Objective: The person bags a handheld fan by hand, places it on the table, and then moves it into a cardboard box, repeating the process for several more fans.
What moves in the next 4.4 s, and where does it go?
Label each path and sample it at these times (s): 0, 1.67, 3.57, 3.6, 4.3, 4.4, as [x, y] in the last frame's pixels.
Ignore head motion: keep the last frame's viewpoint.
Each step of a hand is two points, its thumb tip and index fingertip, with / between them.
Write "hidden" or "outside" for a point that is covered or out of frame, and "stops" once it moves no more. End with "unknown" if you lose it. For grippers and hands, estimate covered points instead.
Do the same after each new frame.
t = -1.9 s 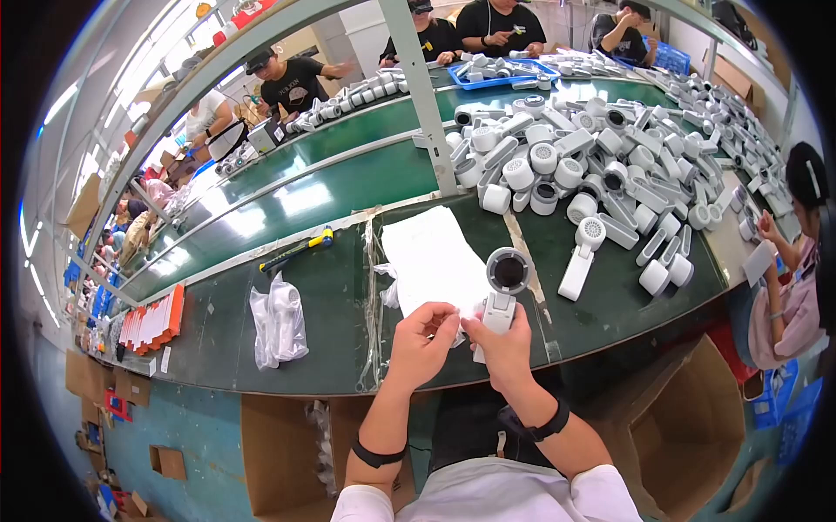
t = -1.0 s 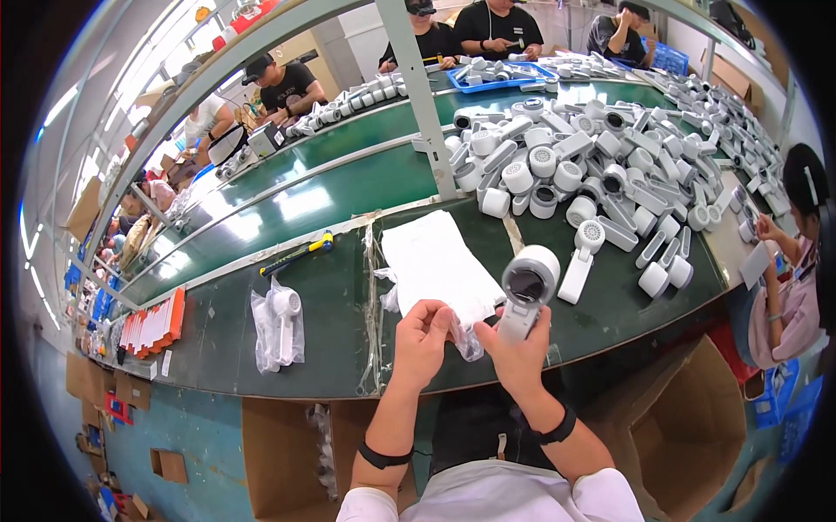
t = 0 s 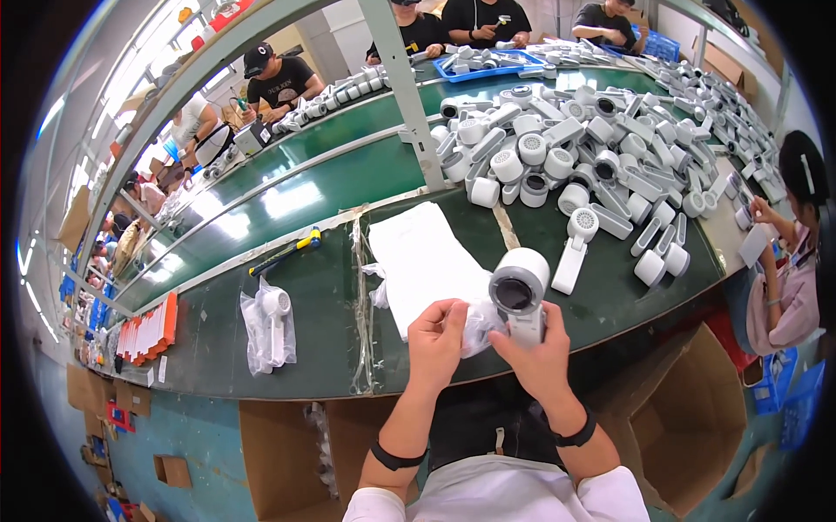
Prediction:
white handheld fan: [521, 298] [460, 305] [367, 306] [367, 306] [355, 313] [362, 314]
clear plastic bag: [478, 326] [464, 319] [370, 308] [370, 308] [358, 312] [359, 312]
left hand: [462, 305]/[467, 306] [446, 322]/[451, 303] [395, 325]/[396, 296] [392, 324]/[395, 297] [386, 322]/[385, 297] [373, 323]/[385, 300]
right hand: [504, 333]/[525, 311] [468, 328]/[471, 296] [420, 342]/[428, 338] [419, 344]/[426, 340] [412, 358]/[425, 353] [416, 365]/[428, 361]

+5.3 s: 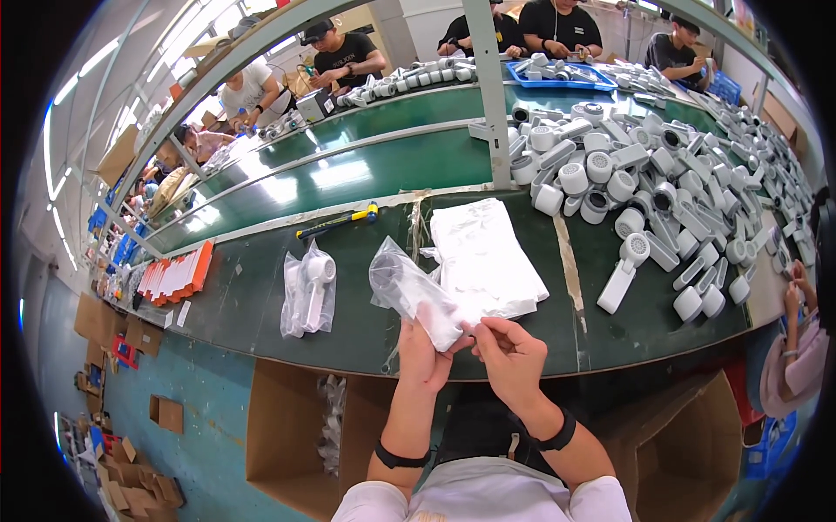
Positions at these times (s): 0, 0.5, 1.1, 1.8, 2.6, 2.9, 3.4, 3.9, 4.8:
white handheld fan: [415, 295] [259, 302] [277, 293] stops
white handheld fan: [626, 269] [626, 269] [626, 269] [627, 266] [608, 313] [539, 345] [505, 372] [515, 362] [520, 351]
clear plastic bag: [415, 292] [260, 305] [278, 298] stops
clear plastic bag: hidden hidden hidden [486, 264] [486, 267] [487, 268] [488, 271] [490, 274] [500, 284]
left hand: [420, 304]/[432, 292] [288, 328]/[274, 320] [283, 318]/[272, 313] [477, 323]/[473, 305] [480, 300]/[477, 291] [486, 289]/[485, 285] [478, 297]/[475, 290] [476, 305]/[476, 298] [488, 309]/[492, 308]
right hand: [477, 329]/[477, 320] [498, 351]/[499, 349] [499, 354]/[502, 354] [604, 286]/[627, 280] [607, 346]/[595, 303] [547, 382]/[530, 352] [519, 399]/[522, 338] [525, 389]/[522, 335] [527, 370]/[540, 314]

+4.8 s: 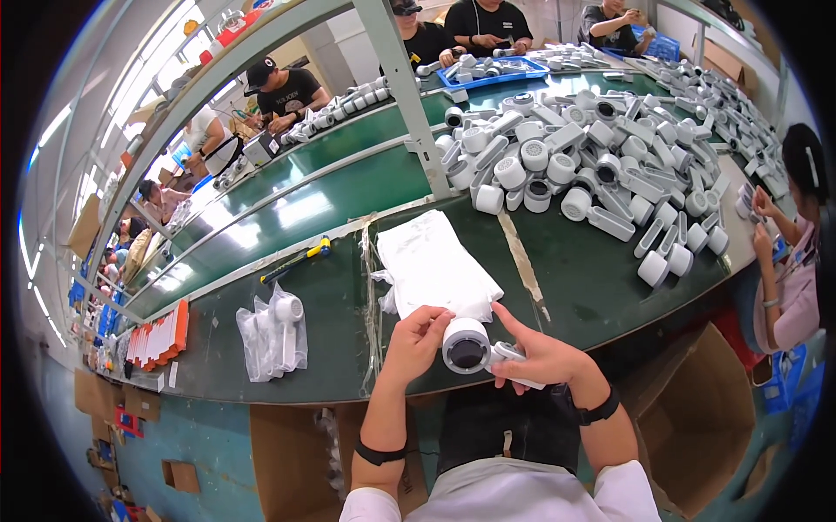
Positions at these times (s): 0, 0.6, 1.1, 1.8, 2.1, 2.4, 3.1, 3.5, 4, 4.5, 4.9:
white handheld fan: [486, 352] [482, 341] [478, 321] [486, 310] [462, 315] [423, 303] [428, 299] [418, 293] [222, 353] [228, 375] [242, 339]
clear plastic bag: [451, 292] [455, 294] [459, 298] [488, 314] [463, 319] [438, 313] [437, 305] [431, 306] [224, 352] [229, 374] [240, 340]
left hand: [446, 318]/[451, 316] [435, 315]/[444, 312] [459, 331]/[457, 321] [485, 374]/[483, 354] [464, 344]/[464, 315] [426, 331]/[437, 312] [438, 332]/[425, 302] [434, 324]/[427, 302] [220, 379]/[217, 369] [226, 383]/[228, 393] [232, 358]/[225, 361]
right hand: [494, 370]/[501, 312] [487, 355]/[476, 316] [484, 343]/[496, 303] [489, 314]/[493, 292] [463, 334]/[472, 309] [493, 319]/[492, 312] [461, 352]/[475, 344] [474, 367]/[478, 361] [519, 325]/[522, 328] [521, 330]/[523, 331] [655, 282]/[661, 266]

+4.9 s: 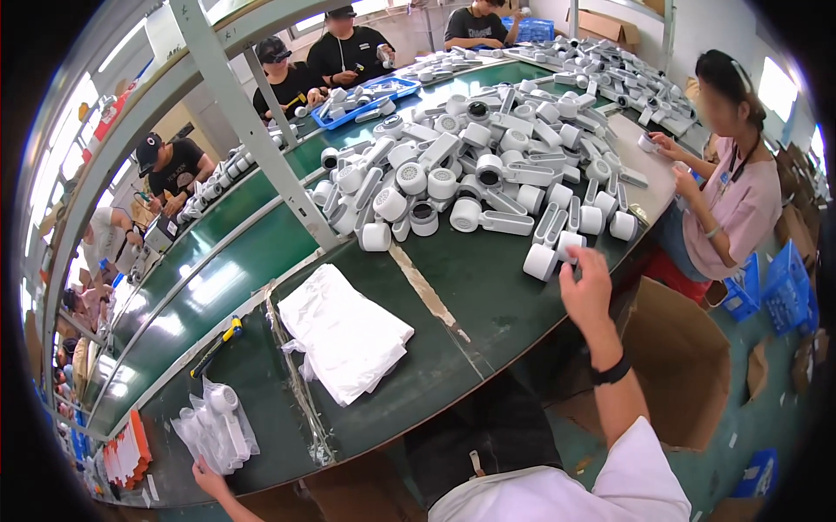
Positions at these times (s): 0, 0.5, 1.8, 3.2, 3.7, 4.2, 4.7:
white handheld fan: [572, 238] [578, 231] [436, 358] [439, 426] [424, 385] [418, 362] [429, 344]
clear plastic bag: hidden hidden [378, 342] [407, 346] [397, 345] [414, 339] [430, 334]
left hand: [196, 457]/[192, 462] [183, 458]/[174, 459] [378, 358]/[377, 355] [404, 353]/[401, 348] [391, 367]/[388, 356] [433, 378]/[432, 370] [455, 409]/[452, 397]
right hand: [568, 267]/[570, 249] [560, 247]/[540, 239] [428, 372]/[439, 344] [485, 412]/[467, 337] [445, 383]/[436, 344] [442, 364]/[448, 321] [440, 341]/[441, 324]

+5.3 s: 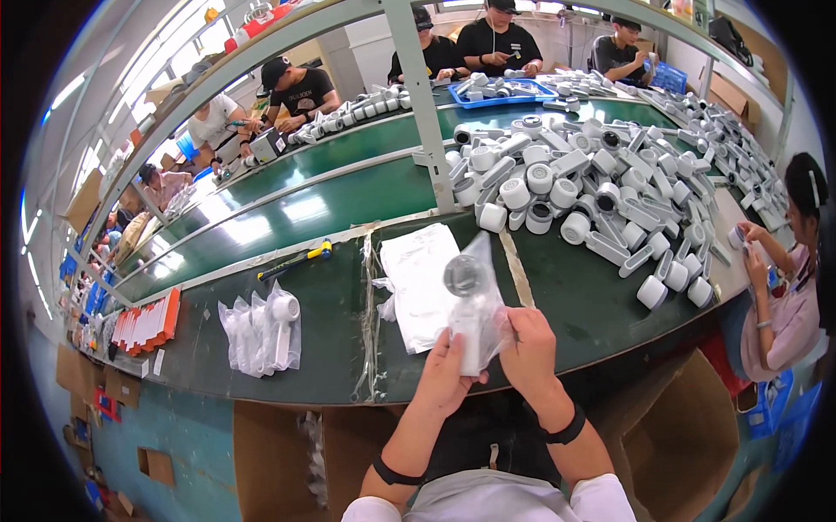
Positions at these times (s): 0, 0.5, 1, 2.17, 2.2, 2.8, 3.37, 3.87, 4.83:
white handheld fan: [466, 303] [347, 307] [298, 321] hidden hidden hidden hidden hidden hidden
clear plastic bag: [472, 303] [346, 308] [300, 325] hidden hidden hidden hidden hidden hidden
bunch of bagged fans: [261, 331] [261, 331] [261, 331] [268, 328] [270, 326] [268, 324] [272, 322] [309, 314] [309, 316]
left hand: [458, 334]/[470, 322] [356, 340]/[352, 326] [309, 350]/[291, 340] [291, 351]/[267, 328] [293, 349]/[269, 326] [283, 359]/[257, 331] [288, 354]/[267, 331] [330, 347]/[304, 320] [336, 344]/[312, 322]
right hand: [501, 324]/[504, 317] [491, 363]/[494, 358] [488, 364]/[491, 364] [483, 368]/[486, 369] [485, 367]/[488, 368] [474, 370]/[481, 372] [474, 368]/[481, 372] [486, 365]/[489, 366] [490, 364]/[492, 365]

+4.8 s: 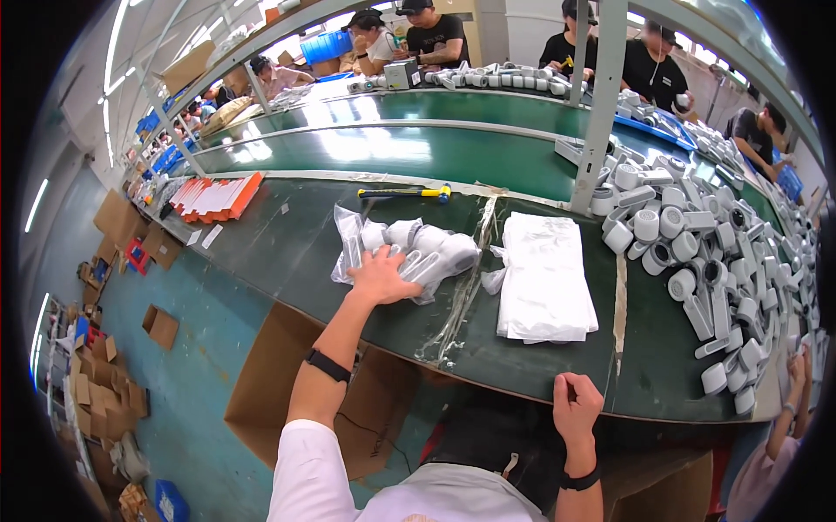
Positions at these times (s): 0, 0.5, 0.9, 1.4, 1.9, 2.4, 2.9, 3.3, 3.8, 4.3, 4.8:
bunch of bagged fans: [405, 253] [406, 254] [401, 258] [406, 258] [409, 253] [408, 208] [392, 173] [292, 224] [260, 376] [302, 399] [322, 415]
left hand: [415, 291]/[398, 260] [418, 292]/[400, 264] [408, 288]/[393, 263] [413, 284]/[404, 258] [413, 278]/[402, 249] [402, 241]/[386, 208] [384, 210]/[371, 184] [282, 275]/[274, 235] [267, 392]/[252, 383] [308, 404]/[305, 409] [338, 420]/[326, 427]

